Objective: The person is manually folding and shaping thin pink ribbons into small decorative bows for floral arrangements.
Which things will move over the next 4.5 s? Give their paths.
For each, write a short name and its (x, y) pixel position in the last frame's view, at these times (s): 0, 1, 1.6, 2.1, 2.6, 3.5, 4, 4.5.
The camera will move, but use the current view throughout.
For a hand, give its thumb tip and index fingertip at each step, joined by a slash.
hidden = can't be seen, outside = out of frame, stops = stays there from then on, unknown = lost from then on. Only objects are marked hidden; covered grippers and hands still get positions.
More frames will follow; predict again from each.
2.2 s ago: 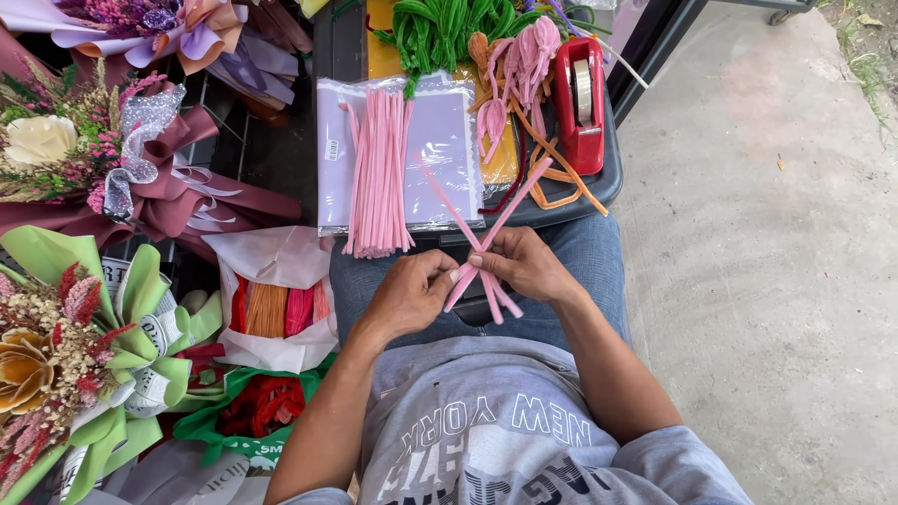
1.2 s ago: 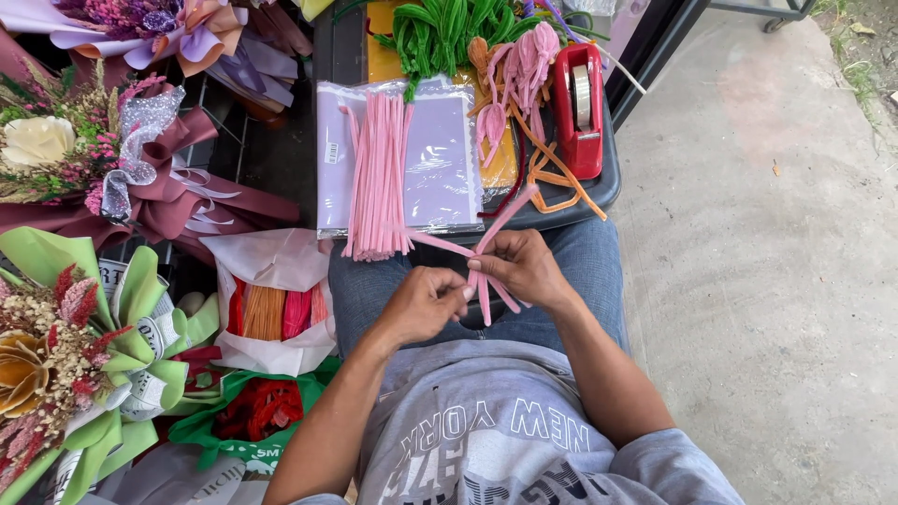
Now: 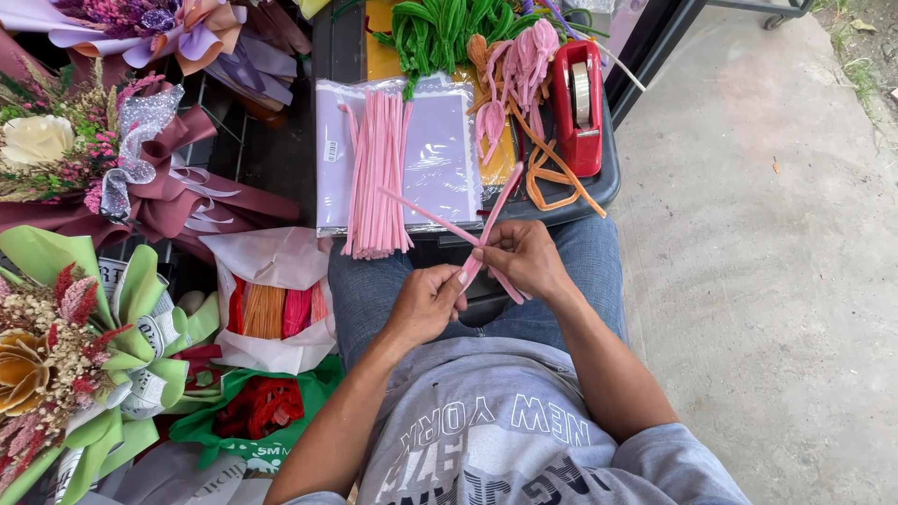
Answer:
left hand: (463, 276)/(473, 278) (469, 271)/(471, 302) (473, 274)/(463, 298) (483, 273)/(478, 285) (480, 277)/(470, 273) (464, 268)/(468, 269) (459, 273)/(456, 294) (462, 272)/(468, 289)
right hand: (475, 255)/(479, 252) (473, 250)/(478, 246) (469, 244)/(476, 251) (475, 246)/(475, 240) (472, 245)/(472, 233) (471, 257)/(468, 247) (465, 272)/(466, 264) (466, 247)/(468, 238)

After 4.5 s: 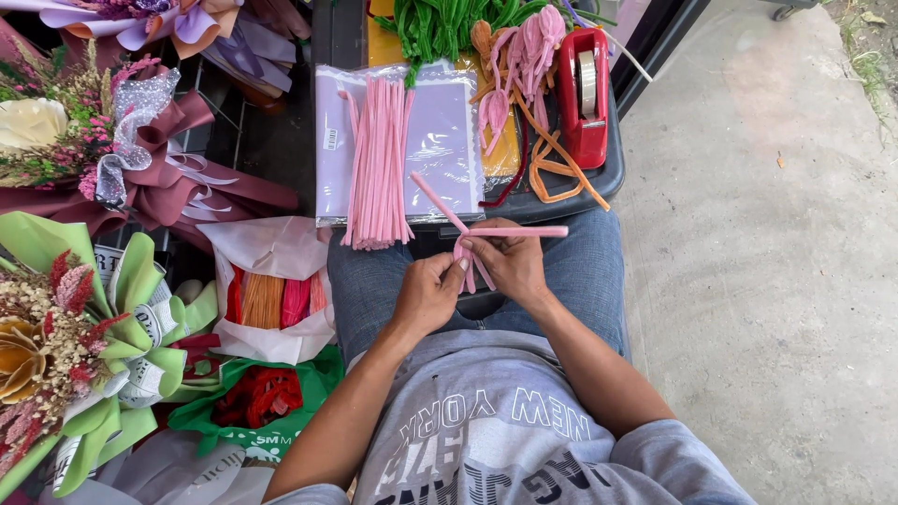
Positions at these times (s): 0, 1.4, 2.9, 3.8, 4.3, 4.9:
right hand: (467, 238)/(469, 228) (463, 232)/(466, 247) (468, 250)/(467, 245) (483, 242)/(487, 243) (467, 247)/(471, 247) (461, 249)/(461, 248)

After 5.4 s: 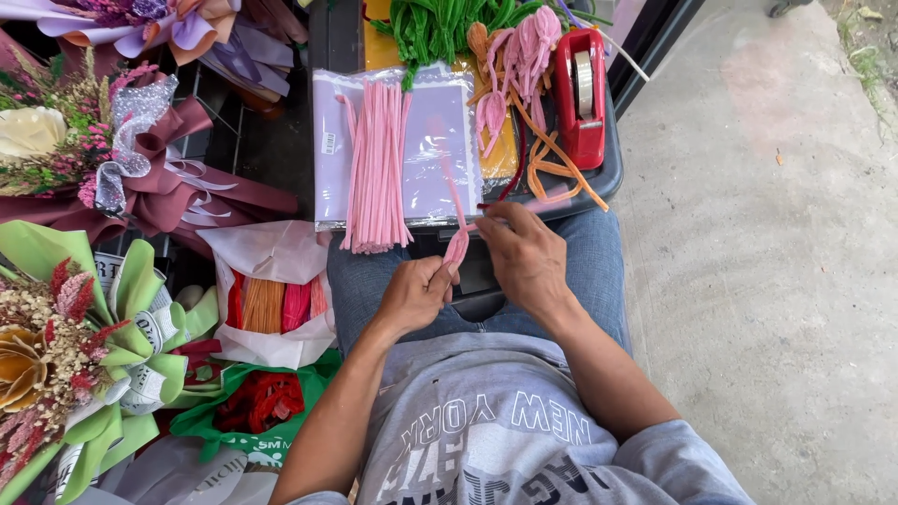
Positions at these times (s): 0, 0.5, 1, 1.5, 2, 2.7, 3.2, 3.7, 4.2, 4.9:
pink pipe-cleaner petal piece: (457, 245) (461, 241) (459, 234) (454, 225) (449, 222) (436, 216) (458, 226) (451, 228) (456, 234) (458, 237)
left hand: (452, 263)/(455, 290) (463, 257)/(471, 279) (464, 248)/(473, 268) (460, 236)/(461, 259) (456, 237)/(460, 260) (450, 224)/(465, 228) (466, 238)/(481, 245) (469, 238)/(465, 211) (453, 219)/(463, 217) (460, 216)/(455, 236)
right hand: (483, 227)/(478, 223) (471, 240)/(471, 238) (468, 238)/(466, 235) (463, 242)/(458, 233) (461, 245)/(460, 230) (465, 243)/(471, 231) (469, 262)/(464, 271) (457, 258)/(460, 277) stops

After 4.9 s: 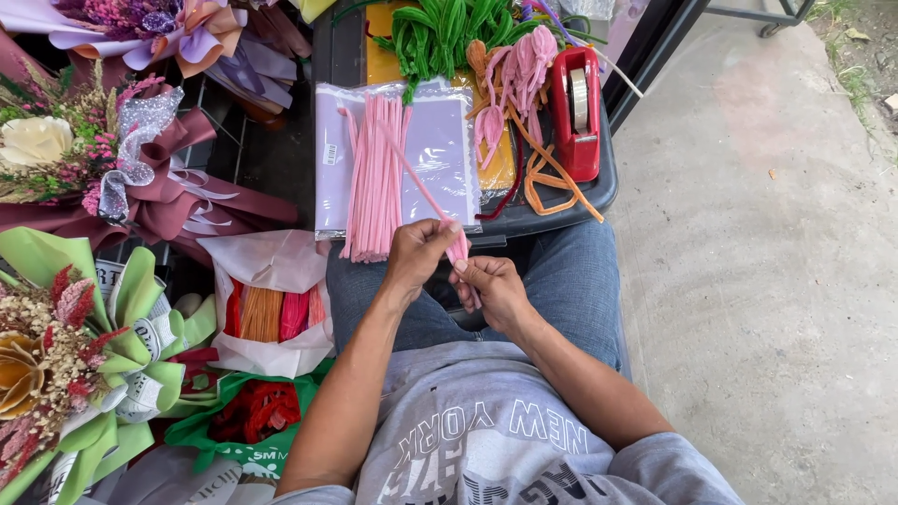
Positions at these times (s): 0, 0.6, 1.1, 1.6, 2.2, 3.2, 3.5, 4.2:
left hand: (458, 224)/(453, 244) (464, 225)/(460, 251) (457, 227)/(458, 235) (461, 230)/(464, 235) (452, 216)/(457, 210) (448, 232)/(453, 221) (460, 247)/(463, 232) (466, 256)/(462, 243)
right hand: (457, 260)/(454, 279) (445, 272)/(445, 292) (456, 261)/(453, 281) (457, 257)/(453, 277) (465, 253)/(462, 274) (470, 254)/(464, 274) (469, 251)/(463, 272) (465, 260)/(480, 280)

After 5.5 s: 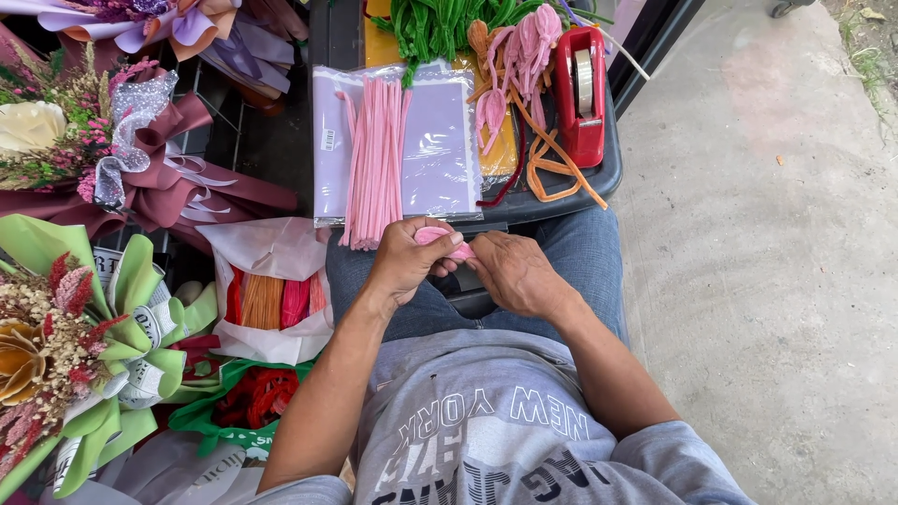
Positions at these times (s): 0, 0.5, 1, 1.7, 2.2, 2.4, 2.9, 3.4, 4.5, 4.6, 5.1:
pink pipe-cleaner petal piece: (446, 244) (446, 247) (463, 264) (453, 240) (456, 239) (446, 235) (470, 253) (468, 258) (458, 248) (457, 250) (457, 267)
left hand: (463, 236)/(455, 233) (462, 240)/(455, 235) (461, 265)/(453, 273) (444, 248)/(452, 245) (458, 250)/(461, 252) (440, 243)/(444, 240) (465, 258)/(476, 254) (457, 266)/(463, 270) (454, 258)/(460, 254) (453, 260)/(460, 259) (459, 275)/(468, 272)
right hand: (468, 259)/(480, 266) (470, 258)/(481, 267) (470, 265)/(481, 277) (474, 258)/(470, 250) (480, 235)/(478, 235) (475, 245)/(472, 244) (475, 250)/(469, 256) (463, 250)/(468, 250) (470, 257)/(471, 263) (467, 259)/(473, 263) (472, 261)/(485, 279)

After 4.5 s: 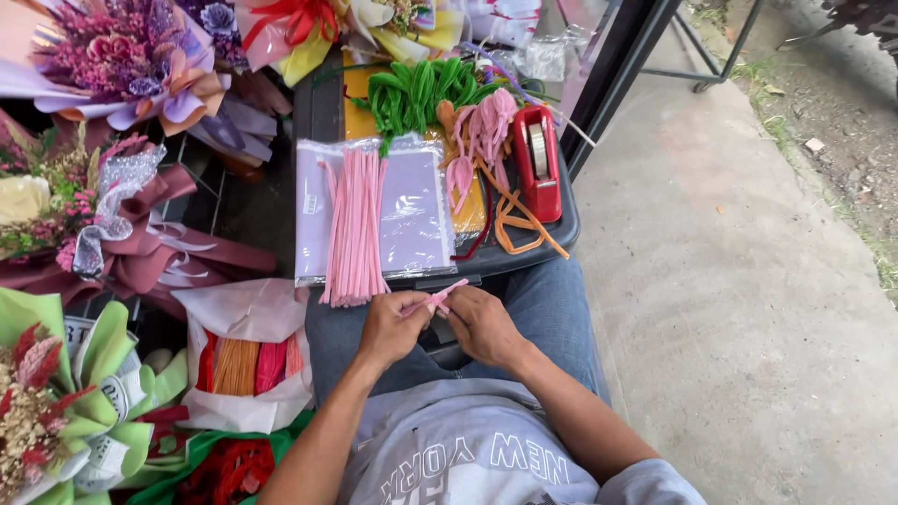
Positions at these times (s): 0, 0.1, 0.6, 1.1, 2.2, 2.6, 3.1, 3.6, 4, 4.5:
pink pipe-cleaner petal piece: (434, 302) (433, 303) (434, 320) (436, 331) (446, 343) (451, 296) (447, 291) (459, 289) stops
left hand: (430, 311)/(436, 308) (430, 314)/(436, 313) (436, 328)/(445, 324) (446, 337)/(450, 341) (438, 345)/(447, 345) (454, 311)/(453, 268) (450, 309)/(454, 307) (446, 306)/(439, 321) (449, 302)/(438, 329) (451, 304)/(448, 336)
right hand: (445, 310)/(447, 315) (442, 312)/(448, 316) (447, 312)/(460, 329) (444, 323)/(458, 332) (445, 347)/(449, 352) (463, 325)/(464, 325) (445, 337)/(448, 330) (447, 280)/(446, 285) (447, 276)/(448, 292) (456, 267)/(460, 287)

